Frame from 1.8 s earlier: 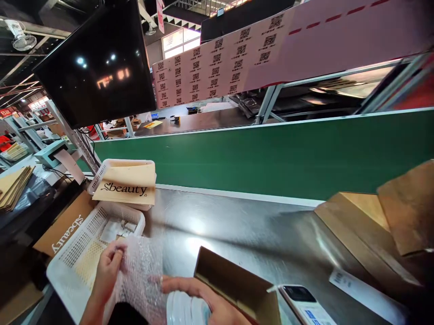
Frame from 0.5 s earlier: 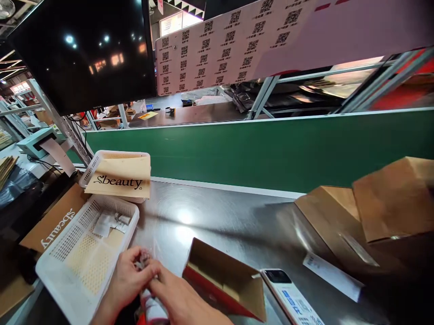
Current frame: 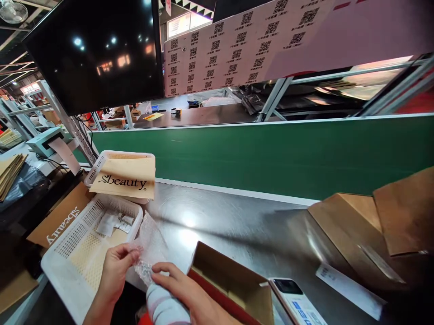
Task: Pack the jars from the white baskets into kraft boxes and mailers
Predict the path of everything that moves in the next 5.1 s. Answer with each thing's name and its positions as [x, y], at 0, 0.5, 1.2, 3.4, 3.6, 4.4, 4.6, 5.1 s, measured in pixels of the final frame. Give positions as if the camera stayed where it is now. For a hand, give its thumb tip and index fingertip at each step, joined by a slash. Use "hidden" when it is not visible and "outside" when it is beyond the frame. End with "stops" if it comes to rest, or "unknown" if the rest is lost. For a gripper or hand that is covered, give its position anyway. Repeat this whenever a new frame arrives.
stack of round white jars: [167, 307] [188, 306] outside [171, 298] [175, 291] [173, 299] [169, 295] [169, 299]
bubble wrap bag: [148, 249] [138, 282] [158, 264] [153, 259] [156, 256] [149, 272] [159, 271] [164, 279]
left hand: [140, 252]/[138, 254] [117, 268]/[111, 266] [148, 281]/[147, 278] [153, 272]/[160, 261] [158, 273]/[167, 272] [162, 279]/[164, 277] [159, 277]/[161, 278] [154, 283]/[157, 287]
right hand: outside/[151, 275] [201, 324]/[165, 265] outside/[144, 301] [173, 305]/[167, 252] [172, 282]/[172, 249] unknown

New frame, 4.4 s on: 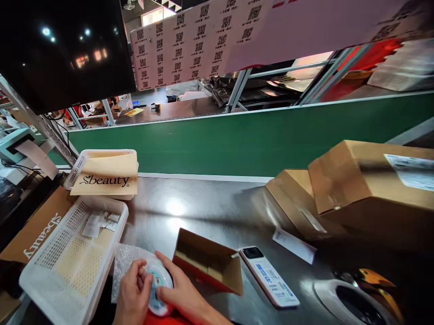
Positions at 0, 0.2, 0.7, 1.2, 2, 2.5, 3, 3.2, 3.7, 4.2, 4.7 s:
stack of round white jars: [157, 286] [154, 283] [154, 287] [157, 290] [157, 275] [148, 272] [155, 259] [153, 264] [150, 277] [145, 282] [143, 286]
bubble wrap bag: [134, 265] [144, 262] [149, 269] [151, 272] [144, 266] [135, 259] [141, 257] [139, 260] [143, 267] [140, 273] [143, 275]
left hand: [147, 270]/[149, 267] [144, 269]/[146, 269] [139, 275]/[143, 278] [140, 278]/[143, 276] [134, 269]/[137, 274] [140, 266]/[147, 269] [149, 267]/[152, 268] [146, 261]/[149, 264] [142, 268]/[142, 274] [134, 278]/[135, 285] [132, 279]/[131, 281]

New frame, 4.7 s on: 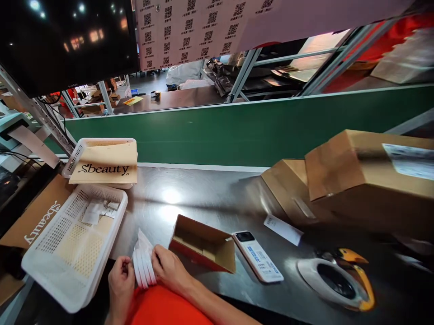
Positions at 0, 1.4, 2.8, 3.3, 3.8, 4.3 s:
stack of round white jars: [144, 267] [153, 266] [147, 266] [198, 238] [182, 238] [165, 238]
bubble wrap bag: [143, 257] [153, 264] [139, 254] [195, 236] [179, 237] [163, 237]
small open kraft box: [203, 245] [203, 245] [203, 245] [203, 245] [187, 245] [171, 246]
left hand: [133, 261]/[132, 263] [147, 259]/[146, 260] [146, 261]/[151, 261] [106, 229]/[109, 223] [112, 210]/[113, 208] [111, 209]/[110, 206]

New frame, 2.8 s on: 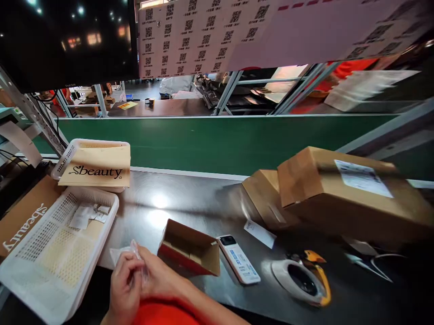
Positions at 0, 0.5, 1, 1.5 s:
stack of round white jars: [138, 270] [187, 241] [171, 241] [155, 242]
bubble wrap bag: [130, 258] [184, 240] [169, 240] [153, 241]
small open kraft box: [190, 247] [190, 247] [175, 248] [159, 249]
left hand: [136, 266]/[141, 265] [96, 232]/[101, 226] [103, 212]/[104, 211] [101, 212]/[100, 209]

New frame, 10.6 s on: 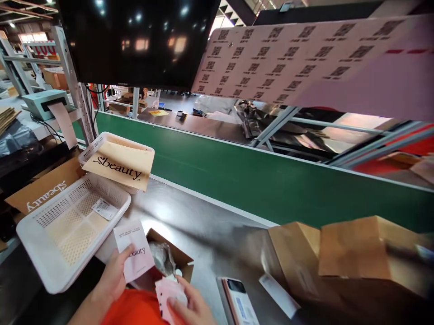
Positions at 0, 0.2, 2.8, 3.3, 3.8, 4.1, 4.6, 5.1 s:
small white sbeauty pouch: [134, 250] [142, 255] [157, 255] [146, 249] [146, 255] [148, 269] [154, 274] [151, 266]
bunch of small pink packets: hidden [182, 280] hidden [172, 267] [172, 275] [167, 283] [162, 288] [159, 286]
left hand: [135, 243]/[135, 243] [145, 252]/[143, 252] [157, 262]/[153, 233] [140, 233]/[139, 233] [131, 229]/[138, 251] [156, 250]/[148, 257] [154, 276]/[151, 263] [140, 255]/[143, 260]

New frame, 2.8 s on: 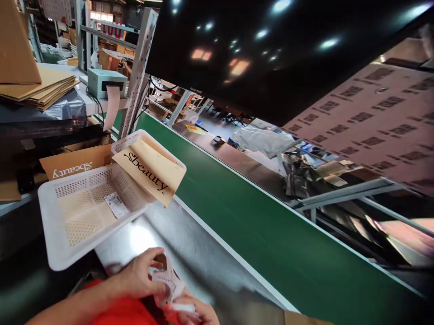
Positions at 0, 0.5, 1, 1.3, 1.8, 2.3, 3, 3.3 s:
small white sbeauty pouch: [166, 282] [159, 272] [162, 282] [158, 296] [158, 301] [156, 290] [168, 262] [162, 248]
bunch of small pink packets: hidden [184, 306] [188, 322] outside [167, 324] [165, 321] [174, 283] [164, 283]
left hand: [166, 291]/[166, 254] [159, 252]/[153, 248] [155, 247]/[153, 272] [169, 278]/[156, 279] [157, 303]/[155, 284] [144, 270]/[145, 275] [164, 254]/[161, 258] [168, 260]/[166, 264]

